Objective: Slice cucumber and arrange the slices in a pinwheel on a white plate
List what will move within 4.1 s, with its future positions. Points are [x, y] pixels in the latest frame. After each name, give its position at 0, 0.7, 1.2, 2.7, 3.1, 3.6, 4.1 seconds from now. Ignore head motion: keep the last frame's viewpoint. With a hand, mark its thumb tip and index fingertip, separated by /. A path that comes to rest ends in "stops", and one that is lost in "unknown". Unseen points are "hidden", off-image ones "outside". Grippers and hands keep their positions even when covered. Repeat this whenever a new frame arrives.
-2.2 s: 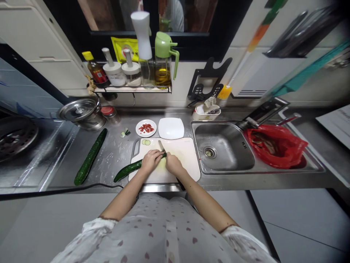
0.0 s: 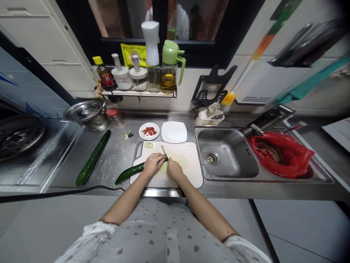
kitchen knife with black handle: [166, 157] [167, 159] [166, 157] [166, 155] [168, 161] [172, 165] [177, 164]
left hand: [164, 159]/[167, 157] [164, 159]/[166, 157] [164, 159]/[166, 157] [164, 159]/[166, 157] [164, 159]/[166, 157] [164, 159]/[166, 156] [164, 153]/[164, 149]
right hand: [171, 166]/[168, 162] [172, 170]/[169, 166] [170, 166]/[168, 162] [170, 165]/[168, 161] [173, 172]/[171, 168] [178, 174]/[176, 171] [184, 167]/[178, 160]

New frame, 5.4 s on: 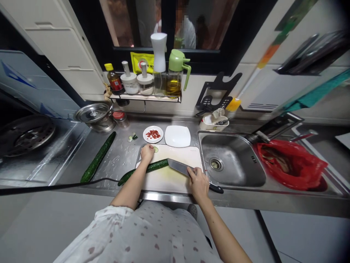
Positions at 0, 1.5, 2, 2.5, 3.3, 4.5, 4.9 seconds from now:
kitchen knife with black handle: [185, 170] [182, 162] [176, 162] [174, 162] [174, 164] [172, 166] [173, 168]
left hand: [154, 149]/[153, 148] [166, 161]/[166, 159] stops
right hand: [192, 176]/[187, 168] [183, 167]/[182, 170] [178, 168]/[177, 166] [176, 169]/[176, 168] [176, 170]/[175, 168] [177, 174]/[174, 171] [178, 176]/[175, 173]

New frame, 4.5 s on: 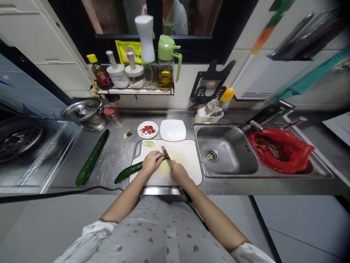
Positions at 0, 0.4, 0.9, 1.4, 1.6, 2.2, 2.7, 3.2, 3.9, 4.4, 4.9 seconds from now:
kitchen knife with black handle: [169, 161] [169, 162] [166, 155] [167, 159] [165, 154] [166, 157] [166, 156] [165, 156] [167, 162] [165, 156] [167, 161]

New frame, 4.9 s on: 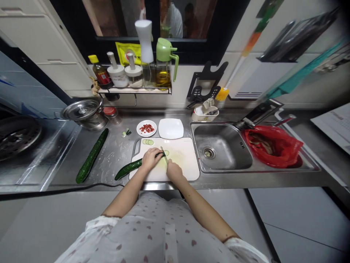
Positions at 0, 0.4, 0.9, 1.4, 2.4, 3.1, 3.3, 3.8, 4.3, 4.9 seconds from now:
kitchen knife with black handle: [166, 158] [169, 164] [177, 166] [178, 158] stops
thin round cucumber slice: [167, 153] [167, 153] [167, 153] [167, 153] [166, 150] [153, 141] stops
left hand: [162, 154]/[163, 152] [162, 154]/[163, 152] [162, 154]/[163, 153] [163, 153]/[163, 152] [168, 152]/[168, 150] [153, 141]/[154, 140] [153, 141]/[152, 140] [151, 144]/[154, 143] [151, 144]/[154, 142] [151, 144]/[151, 139]
right hand: [171, 169]/[169, 164] [174, 175]/[172, 171] [182, 174]/[180, 172] [182, 167]/[181, 163] stops

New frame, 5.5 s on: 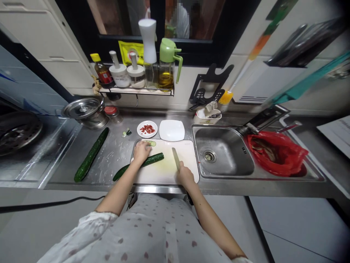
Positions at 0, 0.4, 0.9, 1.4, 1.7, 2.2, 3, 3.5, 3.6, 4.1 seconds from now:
kitchen knife with black handle: [177, 160] [177, 160] [173, 158] [171, 159] [170, 159] [167, 159] [166, 159] [167, 163] stops
left hand: [151, 147]/[150, 144] [158, 154]/[158, 153] [161, 157]/[163, 154] [162, 164]/[161, 156] [161, 161]/[161, 155] stops
right hand: [181, 170]/[179, 165] [181, 170]/[179, 166] [176, 165]/[176, 162] [174, 166]/[174, 163] [174, 167]/[173, 163] [172, 167]/[171, 164] [172, 170]/[169, 165] [174, 173]/[171, 169] stops

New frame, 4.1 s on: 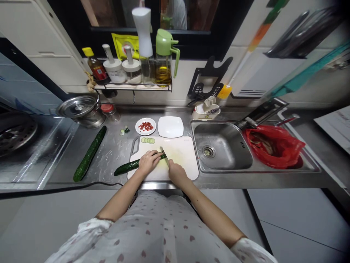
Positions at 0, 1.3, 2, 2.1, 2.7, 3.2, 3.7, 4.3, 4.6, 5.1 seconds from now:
kitchen knife with black handle: [166, 159] [164, 154] [165, 158] [165, 159] [162, 152] [166, 159] [163, 154] [162, 153] [165, 157] [167, 160]
right hand: [173, 168]/[169, 164] [169, 165]/[166, 161] [172, 170]/[169, 166] [171, 170]/[168, 166] [167, 162]/[165, 158] [171, 171]/[169, 167] [168, 164]/[166, 160] [168, 164]/[165, 159] [171, 169]/[168, 164] [173, 169]/[171, 165]

